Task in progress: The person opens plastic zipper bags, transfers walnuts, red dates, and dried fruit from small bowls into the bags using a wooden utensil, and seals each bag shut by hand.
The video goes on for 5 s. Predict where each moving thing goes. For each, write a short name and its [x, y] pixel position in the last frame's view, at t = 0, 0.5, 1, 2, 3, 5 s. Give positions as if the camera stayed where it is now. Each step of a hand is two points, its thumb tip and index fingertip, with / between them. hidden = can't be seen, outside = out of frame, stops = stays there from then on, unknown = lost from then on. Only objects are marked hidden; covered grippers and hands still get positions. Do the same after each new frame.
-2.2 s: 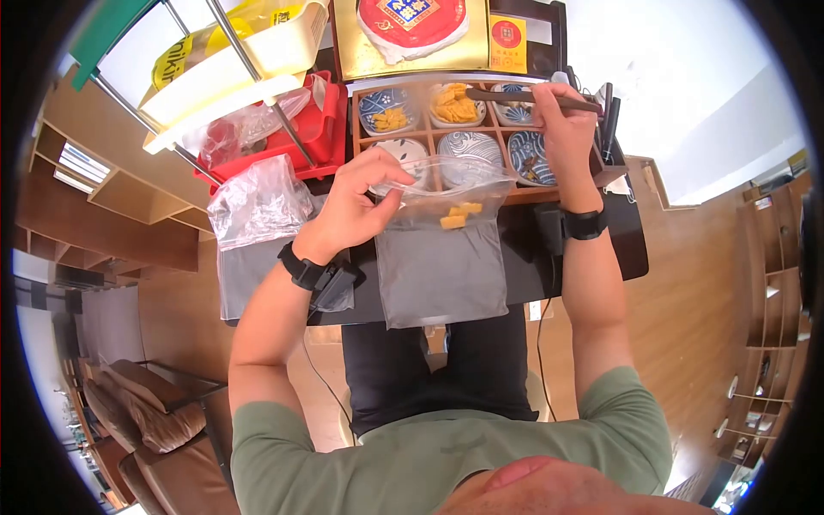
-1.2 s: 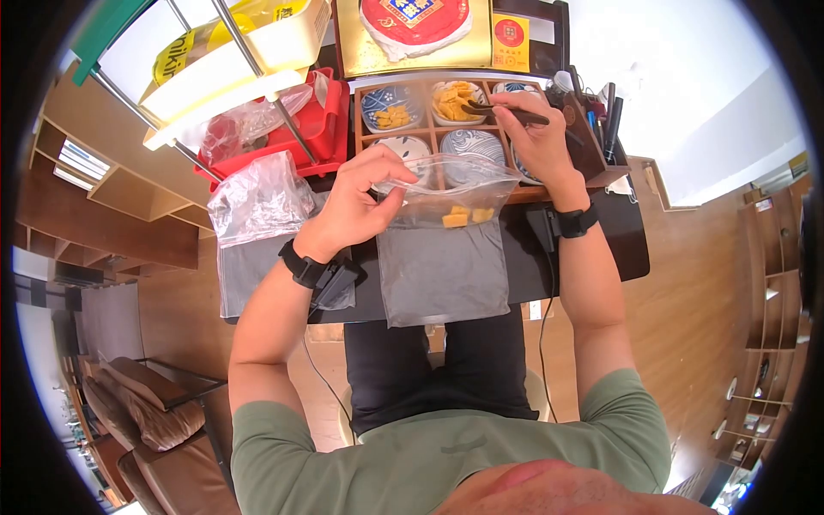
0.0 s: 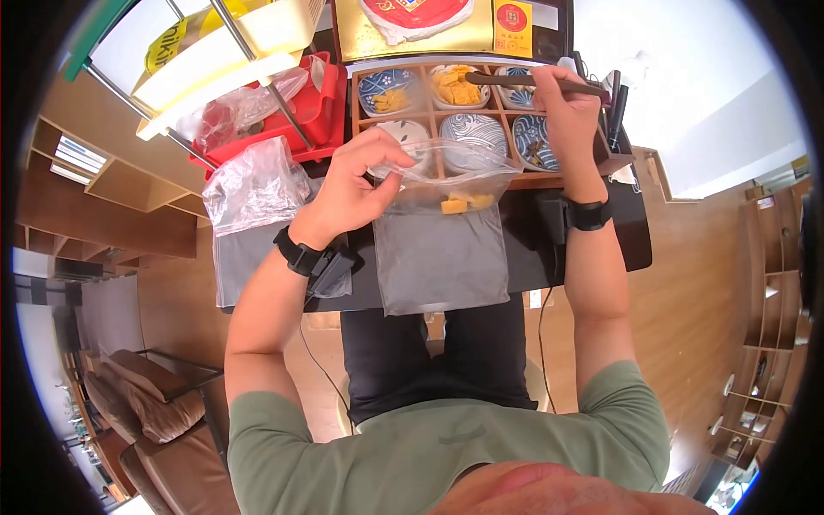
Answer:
dark wooden tongs: [534, 81] [509, 99] [518, 91] [524, 83] [521, 88] [511, 92]
right hand: [535, 76]/[528, 76] [487, 94]/[487, 83] [506, 82]/[508, 67] [523, 78]/[515, 76] [510, 79]/[511, 80] [497, 84]/[493, 75]

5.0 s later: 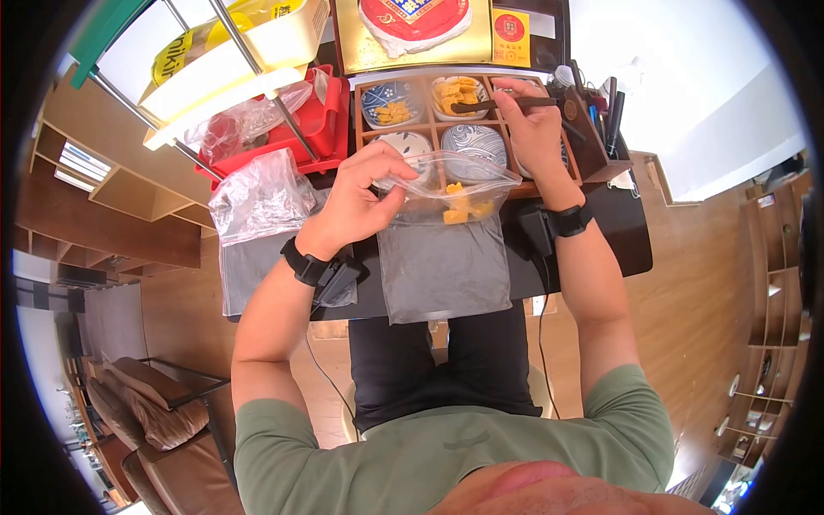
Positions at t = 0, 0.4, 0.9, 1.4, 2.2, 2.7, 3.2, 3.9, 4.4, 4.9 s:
dark wooden tongs: [510, 103] [527, 93] [506, 133] [528, 90] [511, 88] [531, 84] [530, 97] [532, 89] [522, 99] [516, 96]
pinch of yellow dried fruit: hidden [451, 100] [456, 197] hidden hidden hidden hidden hidden hidden hidden
pinch of yellow dried fruit: hidden hidden hidden hidden hidden [470, 88] [458, 110] hidden hidden hidden
right hand: [496, 95]/[492, 87] [538, 83]/[530, 69] [506, 117]/[500, 121] [515, 89]/[516, 84] [486, 85]/[487, 77] [528, 74]/[528, 67] [549, 79]/[539, 70] [536, 80]/[529, 83] [513, 85]/[516, 94] [505, 85]/[509, 90]

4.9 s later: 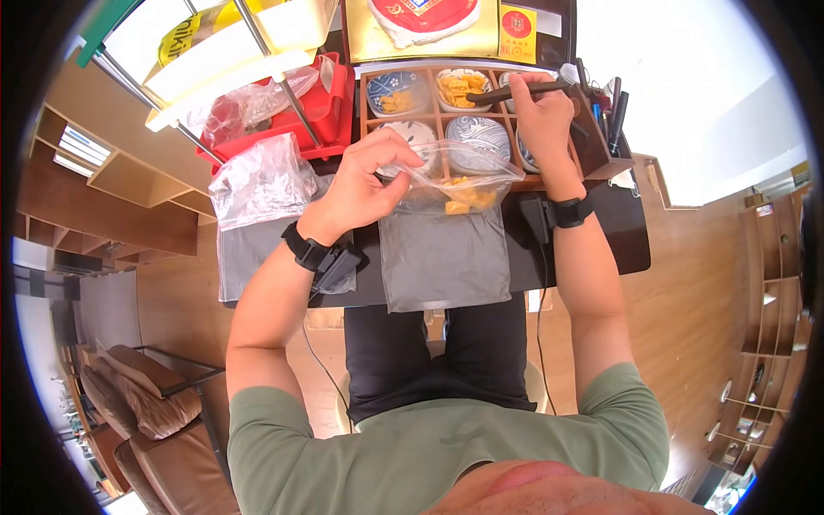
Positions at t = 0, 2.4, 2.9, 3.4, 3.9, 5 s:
dark wooden tongs: [521, 90] [520, 88] [517, 88] [535, 88] [516, 122] [515, 92]
pinch of yellow dried fruit: hidden hidden hidden [473, 94] [450, 172] hidden
right hand: [511, 78]/[515, 84] [501, 79]/[511, 82] [500, 81]/[506, 79] [526, 75]/[529, 74] [516, 102]/[514, 103] [502, 82]/[505, 80]

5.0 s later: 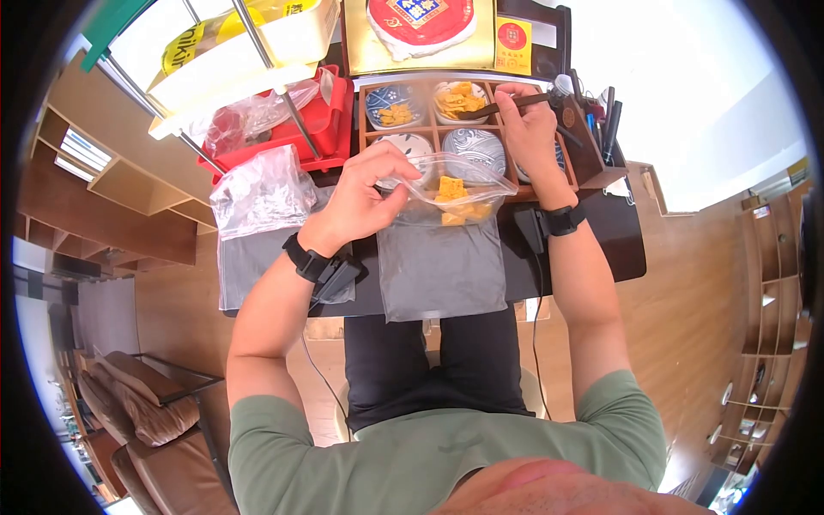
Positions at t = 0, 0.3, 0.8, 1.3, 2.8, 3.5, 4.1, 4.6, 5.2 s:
dark wooden tongs: [510, 104] [515, 102] [536, 97] [506, 126] [482, 100] [507, 131] [522, 100] [512, 113] [501, 107]
right hand: [497, 95]/[500, 93] [505, 90]/[508, 87] [537, 84]/[536, 81] [517, 99]/[510, 98] [466, 94]/[465, 88] [515, 116]/[506, 109] [515, 93]/[516, 93] [489, 115]/[487, 104] [476, 108]/[476, 99]

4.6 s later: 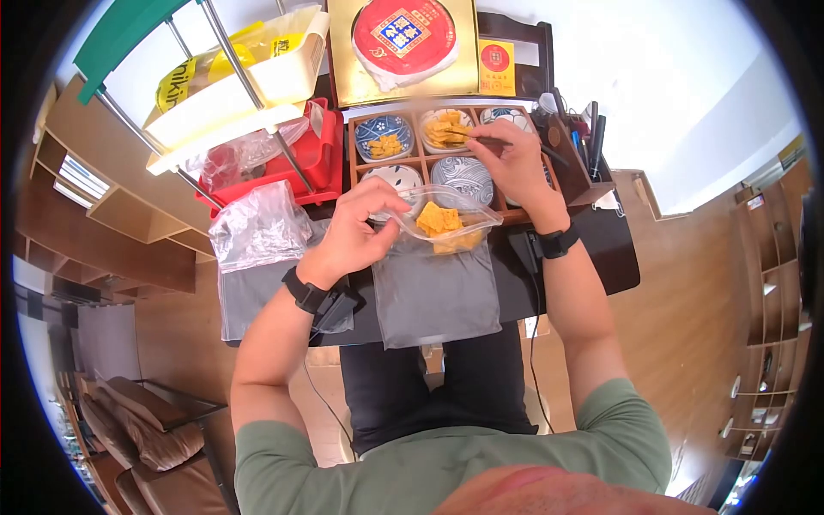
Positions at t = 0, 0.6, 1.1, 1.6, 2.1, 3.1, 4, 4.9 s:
dark wooden tongs: [496, 139] [485, 134] [478, 128] [514, 114] [491, 158] [481, 135] stops
pinch of yellow dried fruit: hidden hidden [445, 129] [446, 120] [434, 200] [437, 224] stops
right hand: [474, 143]/[472, 133] [461, 137]/[461, 128] [457, 129]/[455, 120] [510, 105]/[507, 102] [504, 135]/[496, 133] [475, 131]/[475, 131] [467, 133]/[470, 128] [472, 125]/[472, 116]

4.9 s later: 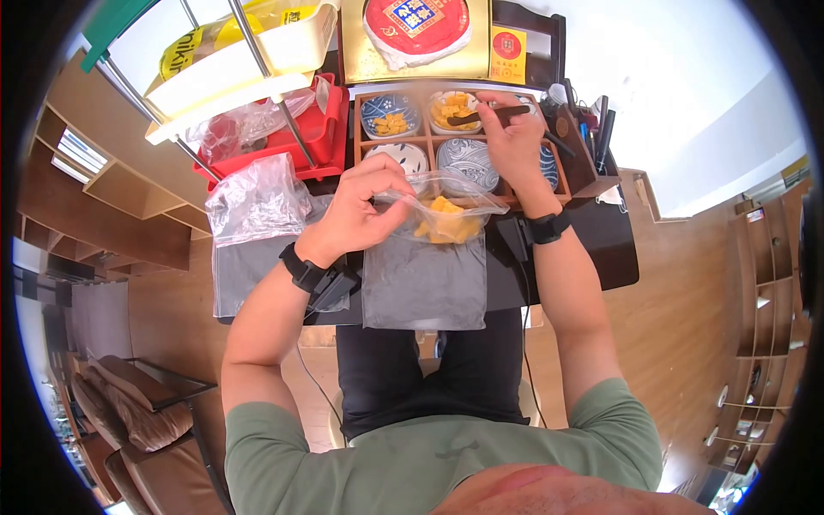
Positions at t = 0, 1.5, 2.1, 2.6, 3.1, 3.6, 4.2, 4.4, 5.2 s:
dark wooden tongs: [492, 113] [509, 110] [500, 110] [497, 110] [514, 117] [510, 123] [507, 121] [502, 127] [493, 115]
pinch of yellow dried fruit: hidden hidden hidden [451, 120] [444, 140] hidden hidden hidden hidden
right hand: [482, 107]/[482, 99] [499, 103]/[505, 105] [488, 103]/[497, 109] [482, 106]/[488, 105] [524, 103]/[519, 102] [517, 108]/[508, 114] [487, 118]/[488, 108] [482, 124]/[482, 113] [474, 113]/[474, 104]

